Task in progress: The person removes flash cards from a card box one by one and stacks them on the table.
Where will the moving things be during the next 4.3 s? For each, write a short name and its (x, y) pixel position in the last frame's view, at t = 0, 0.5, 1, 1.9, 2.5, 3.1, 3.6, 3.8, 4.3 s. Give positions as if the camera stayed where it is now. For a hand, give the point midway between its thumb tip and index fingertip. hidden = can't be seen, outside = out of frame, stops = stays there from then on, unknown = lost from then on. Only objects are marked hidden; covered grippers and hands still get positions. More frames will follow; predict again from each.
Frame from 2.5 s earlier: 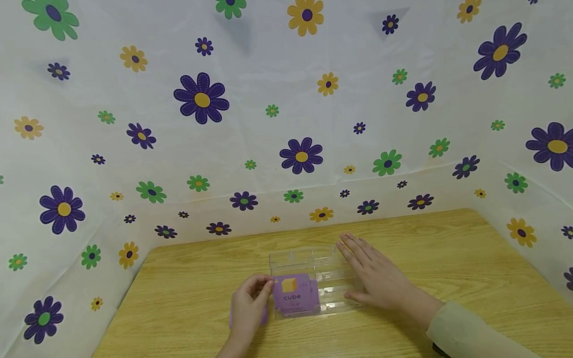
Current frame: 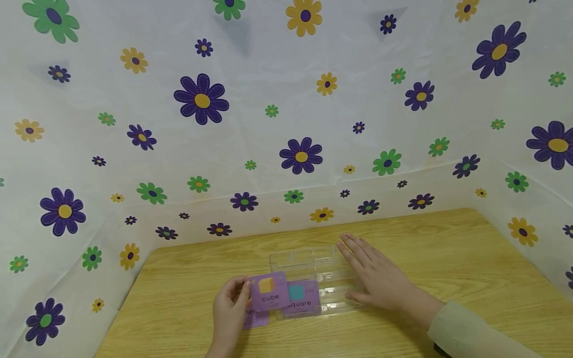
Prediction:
purple cube flash card: (269, 291) (262, 293) (256, 294) (250, 300) (251, 305) (251, 306) stops
left hand: (245, 274) (237, 275) (231, 277) (226, 282) (227, 286) stops

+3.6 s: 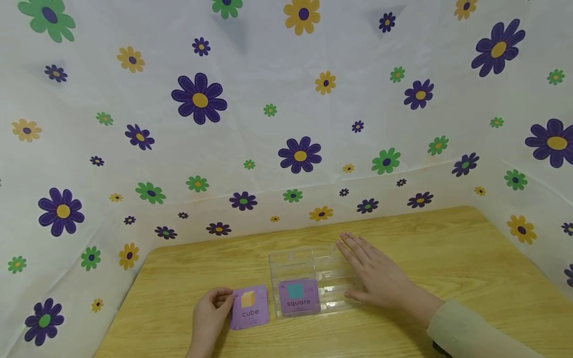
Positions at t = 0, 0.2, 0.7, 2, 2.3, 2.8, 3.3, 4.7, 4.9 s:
left hand: (228, 286) (227, 287) (227, 286) (231, 281) (233, 280) (237, 280) (242, 281) (270, 282) (271, 282)

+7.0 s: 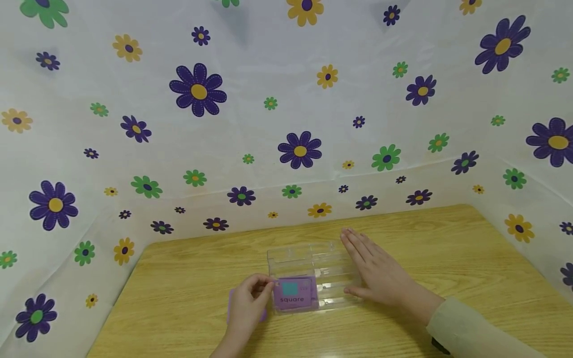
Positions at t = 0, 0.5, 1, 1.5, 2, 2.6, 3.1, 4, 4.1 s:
purple square flash card: (293, 293) (291, 292) (291, 292) (291, 290) (290, 288) (286, 286) (281, 287) (265, 289) (263, 290)
left hand: (266, 277) (265, 276) (265, 274) (265, 273) (263, 272) (258, 271) (254, 271) (238, 273) (237, 273)

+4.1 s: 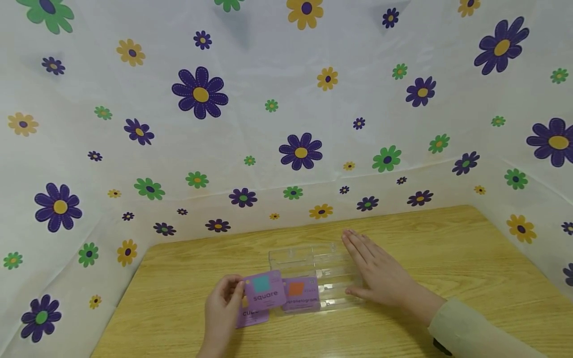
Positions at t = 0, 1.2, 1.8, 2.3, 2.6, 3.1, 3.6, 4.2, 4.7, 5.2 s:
purple square flash card: (265, 290) (256, 292) (255, 298) (256, 302) (256, 303) (253, 303) (257, 313) stops
left hand: (239, 274) (227, 279) (225, 282) (226, 285) (226, 286) (226, 286) (224, 285) (225, 285) (225, 284) (231, 280)

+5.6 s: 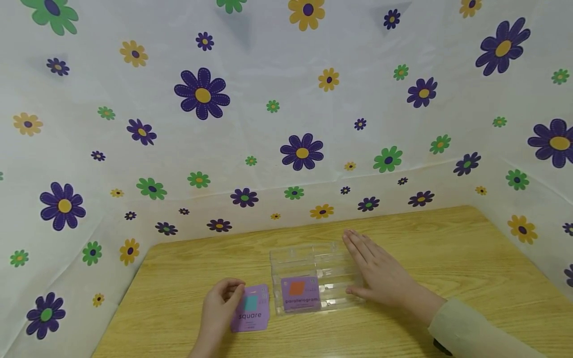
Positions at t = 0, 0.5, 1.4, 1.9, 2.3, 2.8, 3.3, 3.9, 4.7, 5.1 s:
left hand: (238, 278) (245, 278) (257, 276) (262, 278) (266, 278) (268, 278) (270, 279) stops

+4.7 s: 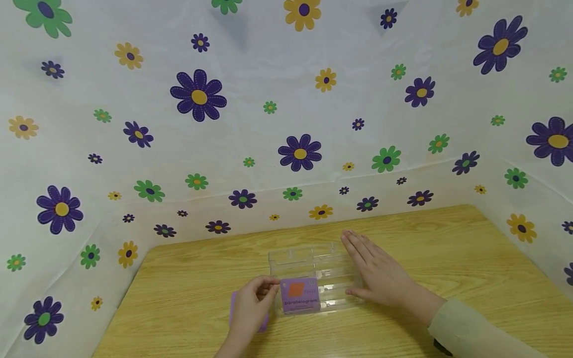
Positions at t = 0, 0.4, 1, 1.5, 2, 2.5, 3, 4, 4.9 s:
purple parallelogram flash card: (300, 295) (300, 295) (300, 297) (297, 296) (295, 295) (294, 293) (293, 292) (291, 289) (287, 286)
left hand: (272, 278) (273, 279) (275, 282) (274, 280) (270, 278) (268, 275) (267, 275) (266, 272) (261, 269)

